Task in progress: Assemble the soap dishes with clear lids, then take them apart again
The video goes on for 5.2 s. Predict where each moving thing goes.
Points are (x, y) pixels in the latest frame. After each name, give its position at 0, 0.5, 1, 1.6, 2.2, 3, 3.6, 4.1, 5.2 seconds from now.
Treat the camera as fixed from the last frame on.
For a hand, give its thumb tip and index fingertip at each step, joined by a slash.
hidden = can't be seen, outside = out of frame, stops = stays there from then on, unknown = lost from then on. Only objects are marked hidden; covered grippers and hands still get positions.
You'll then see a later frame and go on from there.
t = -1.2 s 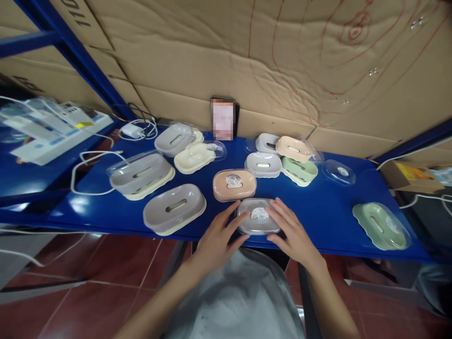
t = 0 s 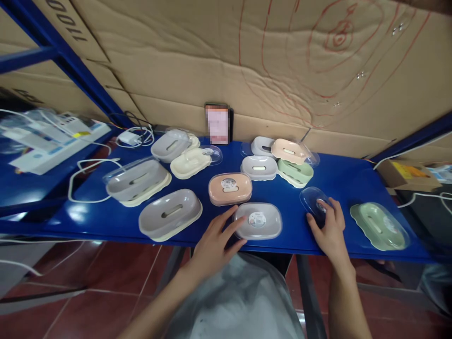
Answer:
gray soap dish with clear lid: (258, 221) (259, 220) (270, 216) (295, 200) stops
clear lid with sticker: (316, 202) (312, 204) (312, 204) (334, 208) stops
gray soap dish on cream base: (170, 214) (170, 214) (170, 214) (173, 213) (221, 230) (230, 226) (231, 226) (231, 228) (324, 184)
clear lid with sticker: (129, 172) (129, 172) (129, 172) (129, 172) (129, 172) (128, 173) (231, 223) (231, 226) (326, 182)
left hand: (241, 238)/(245, 217) (242, 237)/(246, 217) (261, 234)/(262, 213) (178, 227)/(169, 202) (214, 253)/(218, 234) (128, 174)/(121, 165) (221, 245)/(222, 224) (223, 249)/(222, 231) (220, 206)/(223, 187)
right hand: (310, 213)/(319, 200) (307, 216)/(315, 200) (312, 217)/(314, 202) (283, 233)/(280, 217) (232, 247)/(221, 234) (240, 244)/(231, 229) (246, 242)/(239, 219) (242, 245)/(235, 221) unknown

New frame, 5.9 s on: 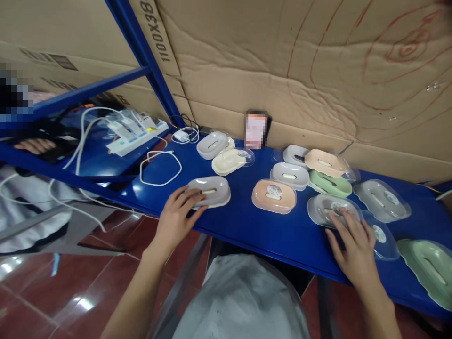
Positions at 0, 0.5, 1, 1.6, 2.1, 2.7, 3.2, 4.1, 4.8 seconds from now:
gray soap dish on cream base: (208, 192) (254, 230) (270, 228) (271, 229) (271, 229) (271, 228) (271, 228) (271, 228) (192, 187)
clear lid with sticker: (241, 157) (241, 157) (241, 157) (244, 157) (243, 157) (244, 156) (241, 162) (273, 225) (192, 183)
left hand: (204, 206)/(206, 197) (247, 248)/(251, 237) (260, 245)/(264, 235) (237, 166)/(240, 150) (235, 168)/(238, 152) (238, 168)/(240, 151) (233, 176)/(232, 161) (259, 244)/(271, 224) (216, 185)/(214, 170)
right hand: (328, 231)/(329, 214) (259, 252)/(252, 237) (273, 249)/(266, 235) (273, 249)/(268, 236) (273, 248)/(267, 235) (274, 248)/(267, 234) (273, 249)/(268, 233) (276, 248)/(278, 230) (276, 243)/(272, 228)

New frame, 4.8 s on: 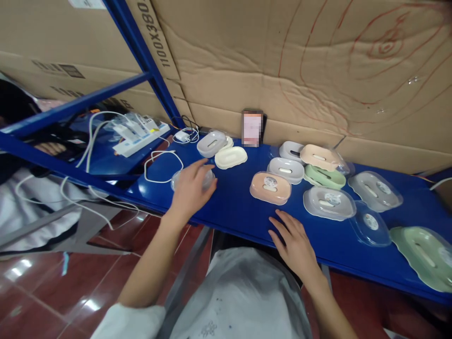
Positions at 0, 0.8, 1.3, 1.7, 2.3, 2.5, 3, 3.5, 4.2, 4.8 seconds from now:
cream soap dish base: (231, 157) (231, 157) (242, 168) (238, 187) (247, 209) (250, 216) hidden hidden hidden hidden
gray slotted soap dish: (212, 143) (215, 142) (239, 160) (237, 178) (259, 224) (270, 226) (265, 223) (265, 222) (265, 220) (269, 221)
clear lid with sticker: hidden hidden (224, 142) (224, 142) (224, 142) (224, 142) (224, 142) (223, 142) (223, 144) (269, 215)
left hand: (215, 180)/(213, 166) (217, 151)/(214, 146) (239, 170)/(239, 164) (237, 194)/(239, 183) (244, 243)/(256, 235) (251, 238)/(261, 215) (256, 249)/(269, 216) (228, 149)/(224, 135) (226, 153)/(222, 141) (262, 235)/(277, 212)
right hand: (273, 233)/(269, 219) (273, 233)/(270, 221) (272, 233)/(269, 221) (272, 233)/(269, 218) (262, 244)/(259, 215) (272, 250)/(269, 225) (267, 245)/(255, 229) (267, 241)/(264, 217) (266, 239)/(269, 209) (276, 239)/(277, 214)

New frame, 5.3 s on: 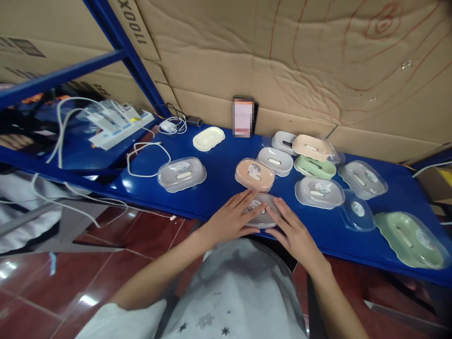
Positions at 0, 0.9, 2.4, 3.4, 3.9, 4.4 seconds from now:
gray slotted soap dish: (261, 211) (217, 183) stops
cream soap dish base: (208, 138) (208, 138) (266, 212) hidden hidden hidden
clear lid with sticker: (259, 207) (216, 179) stops
gray slotted soap dish: (275, 161) (281, 179) (266, 210) (259, 216) stops
clear lid with sticker: (331, 153) (331, 153) (331, 153) (260, 211) stops
left hand: (258, 231)/(266, 205) (209, 174)/(217, 158) (250, 225)/(259, 218) (251, 231)/(256, 200) (252, 233)/(255, 200) (251, 235)/(254, 200)
right hand: (270, 230)/(268, 207) (283, 198)/(277, 185) (285, 221)/(275, 206) (269, 236)/(264, 210) (267, 233)/(261, 210) (268, 236)/(258, 220)

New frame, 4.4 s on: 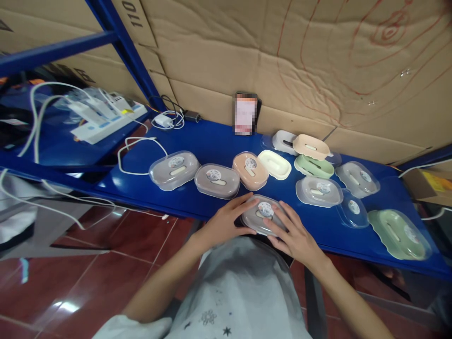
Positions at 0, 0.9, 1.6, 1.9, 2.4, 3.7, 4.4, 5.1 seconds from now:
gray soap dish on cream base: (174, 170) (174, 165) (184, 134) stops
clear lid with sticker: (174, 167) (173, 161) (184, 129) stops
gray slotted soap dish: (218, 181) (217, 180) (217, 137) stops
clear lid with sticker: (215, 177) (215, 175) (216, 133) stops
gray slotted soap dish: (263, 216) (260, 196) (238, 171) (237, 172) (217, 165) stops
cream soap dish base: (274, 164) (274, 164) (274, 164) (269, 168) (263, 198) (259, 201) hidden hidden
clear lid with sticker: (265, 212) (260, 191) (238, 166) (236, 167) (217, 161) stops
gray slotted soap dish: (285, 141) (285, 141) (285, 141) (285, 141) (285, 140) (261, 200) (256, 202) (255, 199)
green slotted soap dish: (314, 166) (314, 166) (314, 166) (314, 166) (314, 166) (314, 166) (320, 154) (326, 154)
cream soap dish base: (308, 174) (308, 174) (308, 174) (308, 174) (308, 174) (308, 174) (308, 174) (302, 160)
left hand: (255, 234)/(259, 200) (211, 192)/(205, 167) (201, 149)/(203, 135) (242, 200)/(248, 189) (244, 210)/(255, 205) (249, 214)/(253, 200) (251, 219)/(247, 208) (250, 218)/(246, 205)
right hand: (271, 235)/(264, 220) (268, 213)/(259, 197) (244, 180)/(246, 157) (266, 180)/(263, 174) (287, 157)/(280, 145) (272, 217)/(261, 202) (327, 160)/(322, 156) (305, 164)/(303, 163)

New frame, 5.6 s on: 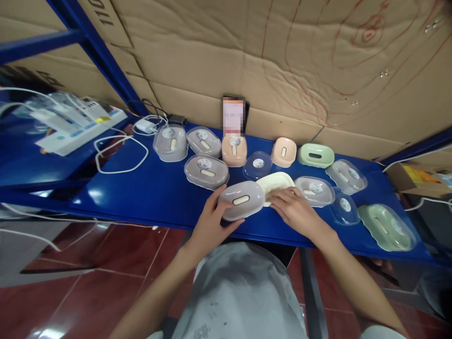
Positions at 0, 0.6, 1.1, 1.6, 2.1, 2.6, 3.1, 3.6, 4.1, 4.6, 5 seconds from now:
clear lid with sticker: (345, 206) (345, 206) (345, 206) (345, 206) (345, 206) (345, 206) (345, 206) (353, 215) (360, 196) (280, 156) (280, 156)
gray slotted soap dish: (241, 201) (238, 208) (220, 225) (237, 215) (237, 216) (237, 214) (247, 185) (256, 174) stops
clear lid with sticker: (258, 166) (257, 164) (253, 192) (239, 213) (238, 213) (238, 212) (249, 182) (258, 170) stops
cream soap dish base: (275, 186) (283, 189) (283, 189) (283, 189) (283, 189) (283, 189) (286, 207) (273, 217) (260, 213) stops
left hand: (240, 217)/(233, 208) (232, 225)/(229, 215) (207, 242)/(209, 229) (229, 232)/(228, 195) (228, 236)/(227, 198) (227, 232)/(231, 200) (252, 204)/(244, 185) (251, 228)/(253, 225) (247, 227)/(245, 224) (245, 226)/(245, 225) (243, 224)/(249, 215)
right hand: (272, 204)/(266, 201) (253, 179)/(249, 167) (245, 209)/(252, 189) (253, 233)/(240, 220) (248, 233)/(237, 222) (249, 232)/(233, 224) (287, 237)/(272, 221) (334, 223)/(355, 214) (364, 205)/(365, 194) (304, 161)/(307, 155) (315, 176)/(311, 166)

